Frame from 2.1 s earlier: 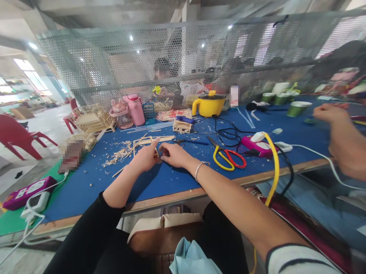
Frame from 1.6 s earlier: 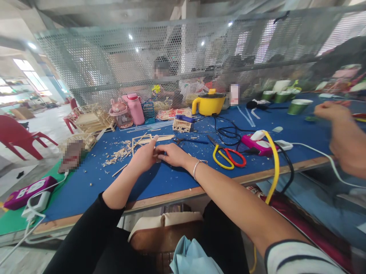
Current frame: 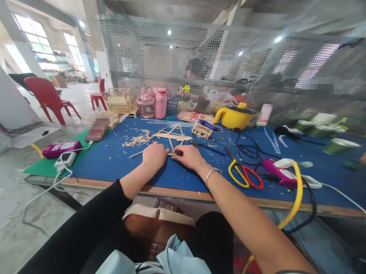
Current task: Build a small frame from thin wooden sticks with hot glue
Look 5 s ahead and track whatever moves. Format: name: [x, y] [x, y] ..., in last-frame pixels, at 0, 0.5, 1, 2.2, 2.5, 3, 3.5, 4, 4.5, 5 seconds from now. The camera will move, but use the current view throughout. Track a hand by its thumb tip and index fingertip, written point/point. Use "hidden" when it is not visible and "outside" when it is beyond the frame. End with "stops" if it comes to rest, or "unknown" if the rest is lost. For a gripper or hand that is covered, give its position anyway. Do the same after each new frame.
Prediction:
wooden stick frame: [171, 139] [168, 139] [168, 137] [164, 138] [164, 137] [165, 138] [164, 129] [173, 134] [175, 144] [175, 145]
left hand: [168, 149]/[162, 151] [168, 155]/[167, 156] [172, 143]/[175, 145] [172, 146]/[176, 142] [173, 146]/[176, 141] [172, 148]/[177, 144] [171, 148]/[173, 142] [174, 144]/[177, 141] [168, 152]/[171, 155] [163, 152]/[175, 148]
right hand: [172, 158]/[174, 155] [176, 149]/[172, 144] [178, 142]/[176, 139] [175, 143]/[175, 140] [176, 143]/[176, 139] [178, 142]/[178, 141] [179, 141]/[180, 140] [176, 144]/[175, 142] [190, 154]/[192, 156] [184, 169]/[185, 171]

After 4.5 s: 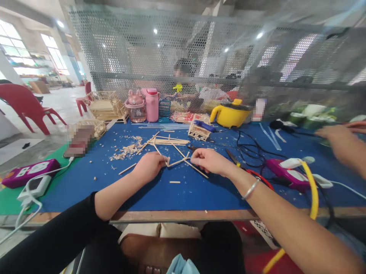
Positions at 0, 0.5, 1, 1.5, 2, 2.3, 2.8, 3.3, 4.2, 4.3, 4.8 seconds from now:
short wooden stick: [174, 182] [182, 180] [183, 156] [170, 164] [168, 164] [168, 164] [168, 164] [168, 164] hidden hidden hidden
left hand: [164, 162]/[168, 165] [159, 163]/[171, 156] [164, 164]/[167, 169] [166, 168]/[170, 147] [168, 167]/[172, 150] [170, 168]/[172, 162] [167, 164]/[170, 164] [172, 167]/[172, 161] [166, 166]/[169, 167] [167, 167]/[168, 168] [165, 167]/[165, 170]
right hand: [190, 163]/[192, 165] [184, 182]/[186, 184] [183, 157]/[185, 159] [172, 164]/[171, 163] [171, 166]/[169, 163] [171, 166]/[169, 165] [172, 167]/[169, 166] [172, 167]/[169, 167] [172, 168]/[171, 164] [172, 167]/[171, 164] [194, 169]/[191, 168]

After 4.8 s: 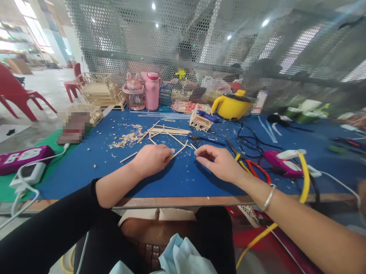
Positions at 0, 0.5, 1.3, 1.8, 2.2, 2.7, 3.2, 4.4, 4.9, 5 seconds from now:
short wooden stick: hidden [171, 155] [176, 162] [180, 169] [173, 157] [176, 167] [175, 174] stops
scissors with yellow and red handles: [246, 164] [246, 164] [246, 164] [246, 164] [246, 164] [224, 184] [207, 188] stops
left hand: [168, 156]/[168, 159] [165, 156]/[169, 158] [162, 147]/[171, 142] [180, 169]/[182, 168] [181, 166]/[178, 167] [179, 170]/[179, 168] [176, 177]/[179, 181] [176, 177]/[177, 188] [177, 173]/[173, 188] [177, 173]/[174, 190]
right hand: [197, 158]/[195, 157] [172, 157]/[170, 157] [172, 156]/[170, 156] [179, 174]/[175, 173] [241, 167]/[241, 159] [220, 181]/[208, 164] [204, 185]/[190, 167] [197, 187]/[188, 170] [196, 189]/[186, 170] [196, 191]/[185, 173]

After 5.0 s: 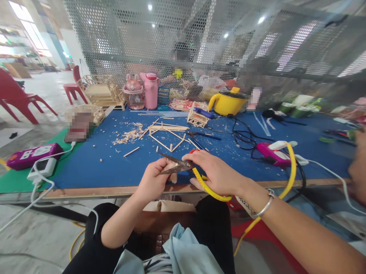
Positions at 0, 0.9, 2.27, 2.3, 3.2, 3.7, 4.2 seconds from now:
scissors with yellow and red handles: [201, 174] [210, 168] [244, 155] stops
blue hot glue gun: [204, 113] [204, 113] [212, 104] [212, 105] [199, 145] stops
left hand: [176, 162]/[173, 177] [175, 162]/[177, 171] [183, 165]/[182, 172] [183, 166]/[182, 172] [168, 139]/[167, 142] stops
right hand: [193, 178]/[183, 163] [201, 165]/[196, 158] [208, 107]/[210, 108] [207, 109]/[210, 108] [201, 152]/[193, 144] stops

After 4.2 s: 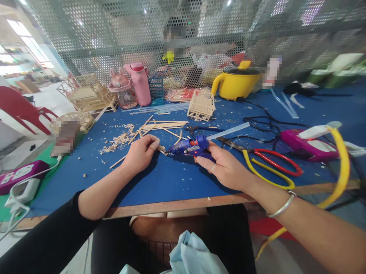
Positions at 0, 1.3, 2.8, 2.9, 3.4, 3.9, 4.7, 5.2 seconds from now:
blue hot glue gun: [193, 147] [195, 142] [195, 137] [206, 126] [206, 101] [204, 96] [209, 102] [209, 102]
left hand: [158, 142]/[159, 145] [158, 142]/[159, 146] [158, 142]/[159, 146] [158, 143]/[160, 147] [151, 135]/[156, 136] [153, 135]/[152, 127] [158, 146]/[160, 142] [162, 154]/[165, 152]
right hand: [197, 156]/[190, 145] [199, 151]/[193, 145] [199, 143]/[198, 146] [209, 131]/[205, 134] [208, 101]/[204, 97] [193, 92]/[190, 88] [172, 143]/[172, 145] [168, 148]/[166, 149]

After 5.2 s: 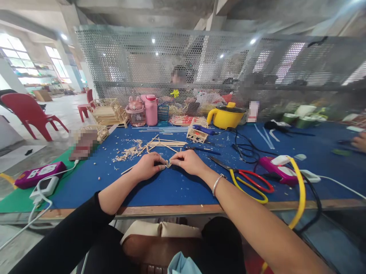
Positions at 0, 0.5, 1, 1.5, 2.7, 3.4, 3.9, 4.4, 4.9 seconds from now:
wooden stick frame: [164, 154] [164, 154] [163, 154] [168, 152] [170, 151] [169, 151] [170, 151] [172, 151] [175, 154]
short wooden stick: [168, 164] [168, 164] hidden hidden hidden hidden hidden hidden [156, 165]
left hand: [165, 167]/[168, 165] [165, 166]/[168, 165] [162, 164]/[168, 165] [158, 162]/[167, 162] [160, 165]/[161, 147] [162, 166]/[161, 145] [160, 167]/[161, 143] [161, 166]/[162, 144] [152, 132]/[151, 129]
right hand: [171, 161]/[169, 162] [170, 161]/[168, 163] [176, 156]/[172, 149] [183, 160]/[174, 157] [164, 165]/[164, 164] [166, 163]/[166, 163] [163, 164]/[167, 165] [163, 164]/[168, 166] [190, 139]/[198, 150]

